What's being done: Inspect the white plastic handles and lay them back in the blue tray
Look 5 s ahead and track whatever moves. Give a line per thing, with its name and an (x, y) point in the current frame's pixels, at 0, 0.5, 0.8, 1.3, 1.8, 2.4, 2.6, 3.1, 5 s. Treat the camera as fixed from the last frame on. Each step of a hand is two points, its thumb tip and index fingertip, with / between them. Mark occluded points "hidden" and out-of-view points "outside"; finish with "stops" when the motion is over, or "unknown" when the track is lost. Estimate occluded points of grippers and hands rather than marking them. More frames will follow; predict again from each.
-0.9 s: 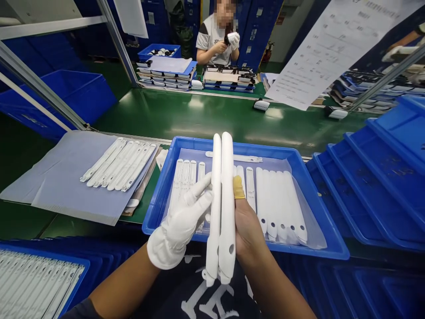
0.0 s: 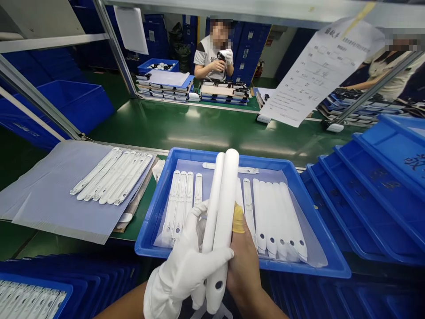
white plastic handle: (224, 230) (223, 228) (223, 226) (222, 224) (217, 197) (217, 211) stops

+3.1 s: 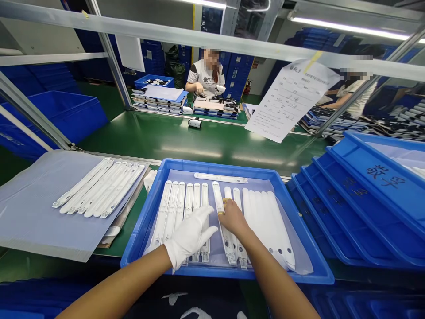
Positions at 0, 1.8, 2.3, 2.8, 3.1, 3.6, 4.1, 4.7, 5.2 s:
white plastic handle: (224, 222) hidden (200, 231) (208, 249) (204, 252) (202, 240) (208, 243) (208, 248) (208, 248)
white plastic handle: (231, 225) hidden (236, 241) (224, 251) (215, 254) (215, 242) (226, 245) (234, 252) (225, 251)

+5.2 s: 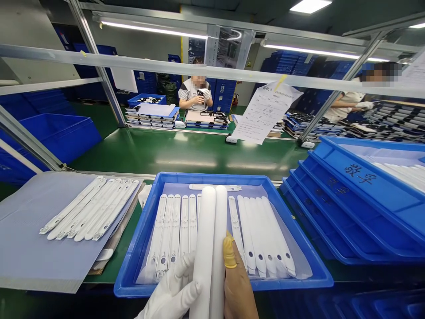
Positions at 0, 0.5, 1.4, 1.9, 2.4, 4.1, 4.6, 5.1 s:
white plastic handle: (203, 259) (202, 258) (212, 236) (218, 236) stops
white plastic handle: (218, 259) (215, 258) (221, 235) hidden hidden hidden hidden hidden
white plastic handle: (236, 232) (236, 232) (236, 232) (238, 234) (234, 238) (193, 238) (190, 246) (187, 252)
white plastic handle: (246, 235) (246, 235) (246, 235) (246, 235) (246, 235) (225, 248) (219, 255) (210, 249)
left hand: (199, 279)/(207, 253) (195, 253)/(206, 234) (217, 239)/(220, 224) (217, 250)/(220, 238) (224, 242)/(225, 234) (188, 252)/(199, 274) (199, 248)/(201, 230) (200, 232)/(203, 214)
right hand: (225, 234)/(212, 225) (217, 236)/(211, 218) (212, 217)/(213, 216) (226, 220)/(228, 212) (225, 209)/(218, 200) (225, 249)/(209, 263) (222, 225)/(210, 237) (220, 211)/(201, 212)

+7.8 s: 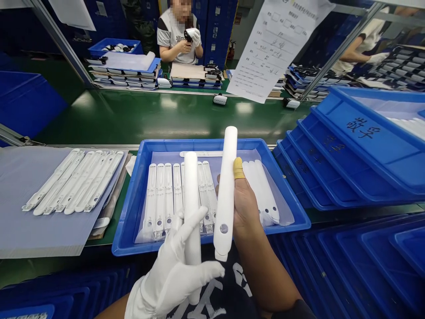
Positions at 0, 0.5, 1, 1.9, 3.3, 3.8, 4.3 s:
white plastic handle: (193, 226) (191, 216) (207, 212) (224, 198) (215, 201) hidden hidden
white plastic handle: (250, 182) (250, 182) (250, 182) (250, 182) (192, 206) (187, 206) (181, 206)
white plastic handle: (257, 191) (257, 191) (257, 191) (257, 191) (257, 183) (244, 191) (218, 205)
left hand: (217, 257)/(202, 206) (190, 216)/(179, 183) (202, 218)/(206, 188) (227, 210)/(231, 191) (201, 229)/(219, 237) unknown

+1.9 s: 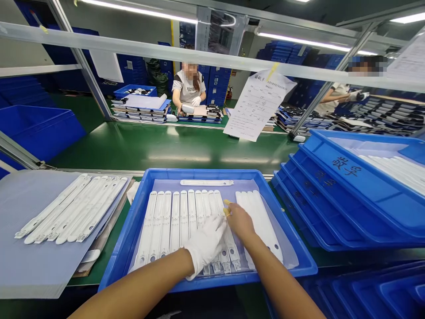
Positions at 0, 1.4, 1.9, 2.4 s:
white plastic handle: (220, 230) (209, 236) hidden hidden
white plastic handle: (228, 230) (221, 239) stops
white plastic handle: (245, 223) (196, 240) (188, 239) (180, 239)
white plastic handle: (253, 222) (250, 217) (236, 225) (208, 242)
left hand: (223, 245)/(226, 223) (193, 268)/(212, 279) unknown
right hand: (227, 210)/(227, 207) (241, 199)/(237, 202) unknown

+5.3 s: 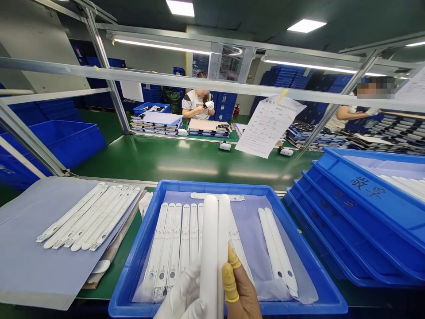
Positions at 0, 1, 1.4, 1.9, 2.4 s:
white plastic handle: (209, 264) (222, 254) (231, 258) (236, 249) (247, 256)
white plastic handle: (224, 264) (234, 254) (248, 263) (248, 248) (255, 257)
left hand: (199, 298)/(205, 254) (222, 242)/(222, 220) (233, 248)/(227, 218) (244, 244)/(233, 217) (253, 267)/(251, 241)
right hand: (226, 259)/(217, 237) (228, 227)/(227, 215) (251, 225)/(238, 214) (245, 224)/(238, 212) (248, 239)/(247, 236)

